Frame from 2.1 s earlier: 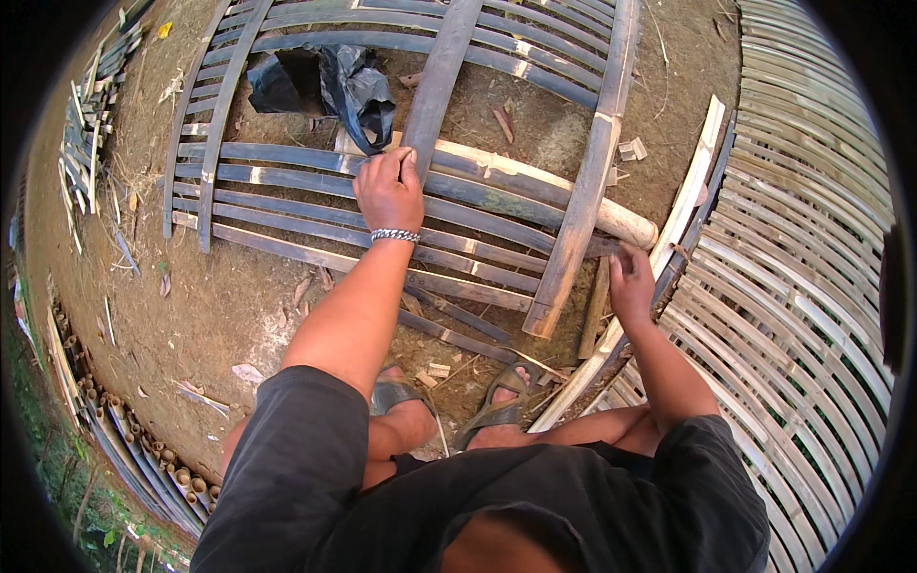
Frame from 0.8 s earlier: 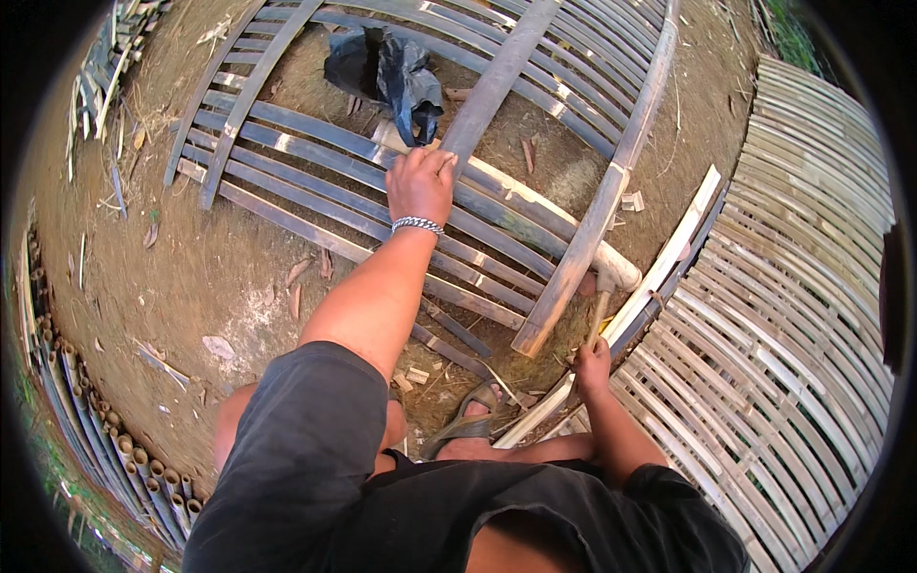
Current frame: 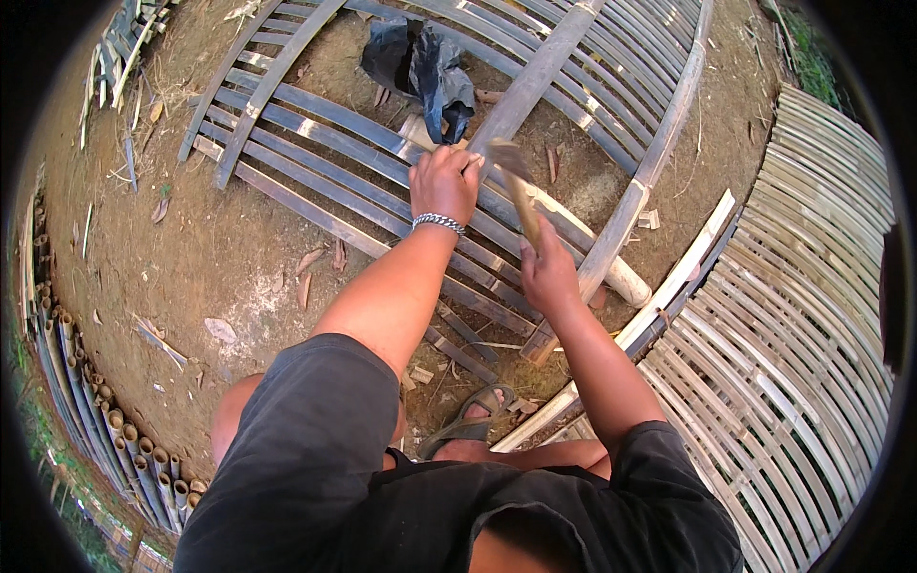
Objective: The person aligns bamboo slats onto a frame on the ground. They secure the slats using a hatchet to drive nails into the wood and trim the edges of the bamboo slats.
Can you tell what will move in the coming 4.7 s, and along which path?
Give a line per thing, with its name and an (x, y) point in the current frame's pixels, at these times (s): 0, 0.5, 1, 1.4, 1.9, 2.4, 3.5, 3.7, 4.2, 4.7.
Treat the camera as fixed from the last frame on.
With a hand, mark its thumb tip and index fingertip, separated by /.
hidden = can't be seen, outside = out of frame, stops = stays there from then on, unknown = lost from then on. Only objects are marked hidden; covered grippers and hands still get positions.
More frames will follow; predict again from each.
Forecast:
hatchet with wooden handle: (521, 201) (521, 190) (542, 200) (588, 152) (522, 179) (514, 179) (528, 219) (531, 226) (519, 212) (524, 217)
left hand: (476, 164)/(471, 160) (470, 166)/(463, 157) (456, 166)/(448, 146) (458, 167)/(451, 144) (478, 165)/(478, 155) (458, 166)/(455, 143) (482, 166)/(478, 155) (485, 164)/(478, 154) (466, 147)/(461, 148) (467, 154)/(463, 152)
right hand: (524, 243)/(534, 210) (524, 238)/(534, 205) (521, 232)/(532, 198) (544, 210)/(564, 175) (524, 232)/(537, 209) (522, 231)/(534, 200) (517, 267)/(527, 248) (519, 273)/(530, 253) (506, 260)/(515, 240) (508, 264)/(518, 243)

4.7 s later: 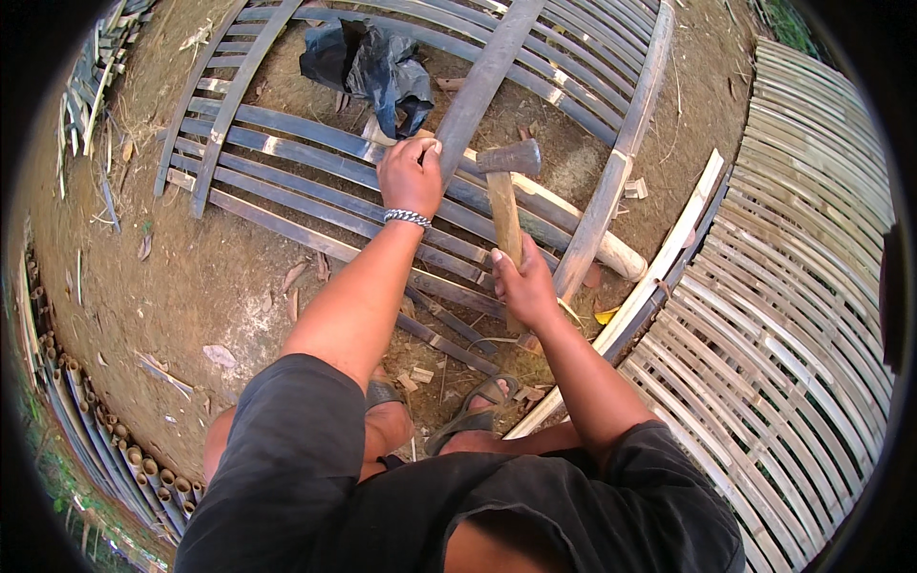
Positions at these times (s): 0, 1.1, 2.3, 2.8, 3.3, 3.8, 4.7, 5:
hatchet with wooden handle: (503, 203) (495, 177) (479, 182) (476, 178) (568, 185) (594, 214) (683, 315) (681, 310)
black plastic bag: (368, 70) (368, 70) (368, 70) (368, 70) (368, 70) (368, 70) (345, 74) (345, 77)
left hand: (436, 146)/(433, 145) (445, 152)/(442, 148) (423, 161)/(423, 138) (418, 162)/(419, 137) (415, 157)/(416, 139) (361, 59)/(352, 60) (353, 49)/(351, 55) (351, 60)/(349, 63)
right hand: (494, 254)/(502, 230) (500, 228)/(510, 188) (505, 229)/(506, 194) (496, 226)/(502, 192) (552, 230)/(566, 211) (562, 239)/(571, 234) (657, 328)/(662, 319) (654, 324)/(659, 315)

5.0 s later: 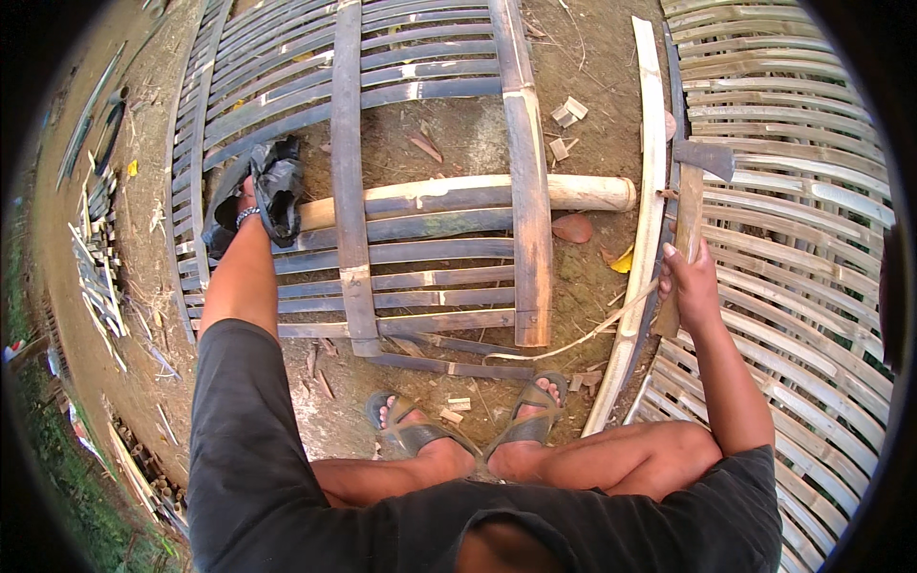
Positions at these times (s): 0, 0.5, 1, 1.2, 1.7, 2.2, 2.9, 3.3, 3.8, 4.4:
hatchet with wooden handle: (691, 211) (670, 197) (659, 192) (661, 205) (663, 203) (698, 277) (671, 273) (581, 252) (576, 251) (575, 224)
left hand: (267, 170)/(270, 171) (250, 175)/(249, 173) (252, 187)/(256, 181) (226, 184)/(232, 187) (243, 181)/(244, 184) (290, 167)/(292, 156) (564, 232)/(566, 225) (535, 202)/(533, 198) (522, 192)/(518, 191) (524, 195)/(521, 191)
right hand: (665, 245)/(670, 230) (647, 242)/(651, 222) (637, 237)/(643, 226) (617, 237)/(622, 220) (638, 242)/(644, 225) (672, 306)/(679, 292) (629, 306)/(639, 293) (537, 280)/(558, 275) (538, 283)/(554, 279) (576, 266)/(584, 223)

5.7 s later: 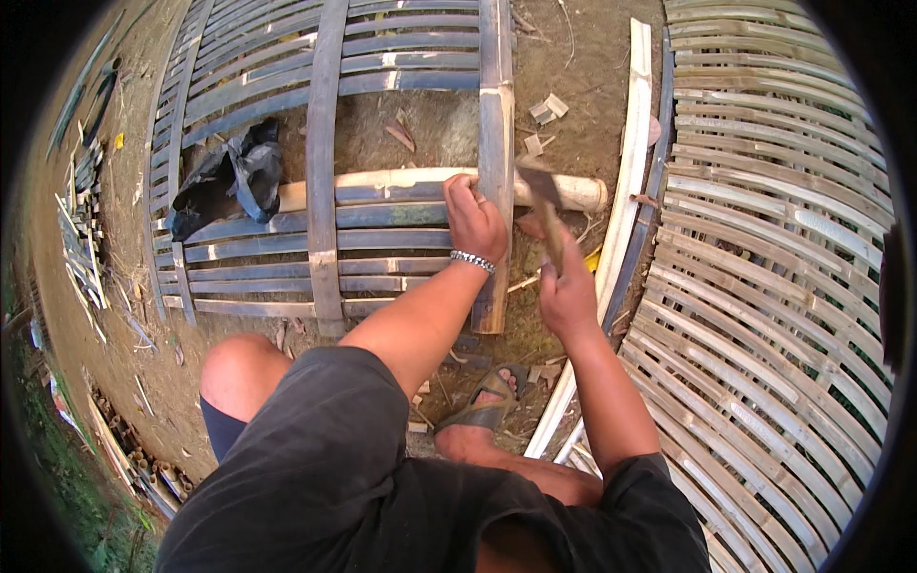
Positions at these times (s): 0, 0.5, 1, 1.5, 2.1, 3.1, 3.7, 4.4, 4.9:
hatchet with wooden handle: (546, 218) (579, 261) (539, 211) (528, 226) (590, 249) (585, 251) (557, 303) stops
thick pale bamboo log: (437, 183) (437, 183) (437, 183) (437, 183) (437, 183) (437, 183) (437, 178) (439, 161) (449, 162)
left hand: (477, 192)/(474, 175) (481, 196)/(476, 177) (479, 198)/(476, 181) (476, 198)/(472, 182) (485, 195)/(479, 173) (517, 311)/(487, 288) (518, 311)/(495, 290) (513, 299)/(490, 283) (416, 231)/(410, 225)
right hand: (546, 264)/(556, 224) (546, 263)/(557, 231) (542, 250)/(548, 223) (540, 259)/(546, 237) (588, 286)/(597, 263) (565, 277)/(579, 253) (558, 219)/(568, 181) (563, 179)/(566, 146) (571, 206)/(585, 188)

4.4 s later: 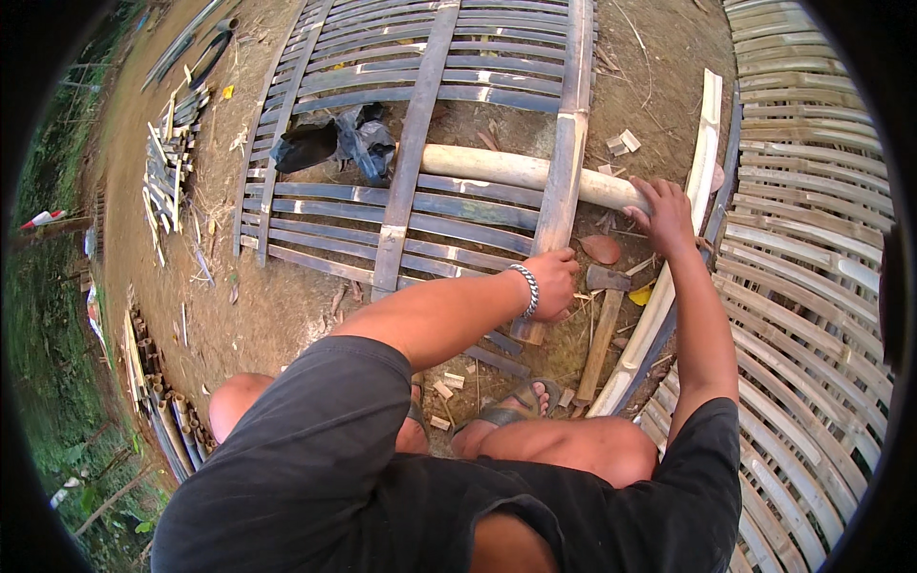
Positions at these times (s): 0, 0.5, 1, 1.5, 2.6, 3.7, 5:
thick pale bamboo log: (519, 172) (394, 136) stops
short dark bamboo slat: (484, 357) (484, 357) (466, 350) (437, 372) (545, 184) (525, 169) (456, 137)
left hand: (564, 316)/(546, 297) (487, 222)/(482, 216) (459, 342)/(471, 329) (439, 382)/(447, 370) (357, 294)/(371, 301) (367, 287)/(372, 287) (376, 294)/(381, 294)
right hand: (630, 211)/(636, 180) (633, 234)/(647, 219) (538, 378)/(538, 361) (505, 404)/(507, 381) (614, 227)/(611, 201) (512, 179)/(507, 161) (506, 163)/(505, 141)

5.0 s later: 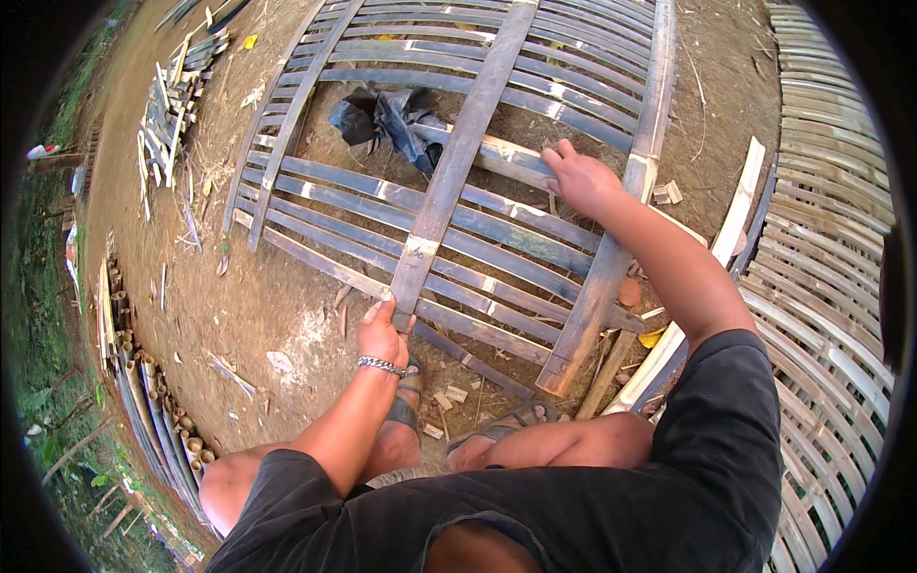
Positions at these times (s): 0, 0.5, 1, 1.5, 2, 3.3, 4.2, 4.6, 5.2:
short dark bamboo slat: (509, 150) (512, 154) (514, 186) (512, 188) (510, 188) (532, 199) stops
left hand: (387, 296)/(392, 295) (393, 294)/(399, 294) (393, 294)/(398, 293) (393, 296)/(398, 295) (393, 296)/(399, 295) (462, 169)/(432, 149) (460, 174)/(435, 157) (460, 175)/(435, 156) (427, 171)/(421, 166)
right hand: (549, 186)/(552, 162) (545, 182)/(552, 157) (539, 206)/(532, 182) (541, 209)/(530, 187) (539, 209)/(532, 186) (612, 239)/(617, 234) (613, 235)/(618, 230) (611, 238)/(617, 236) (610, 241)/(623, 236)

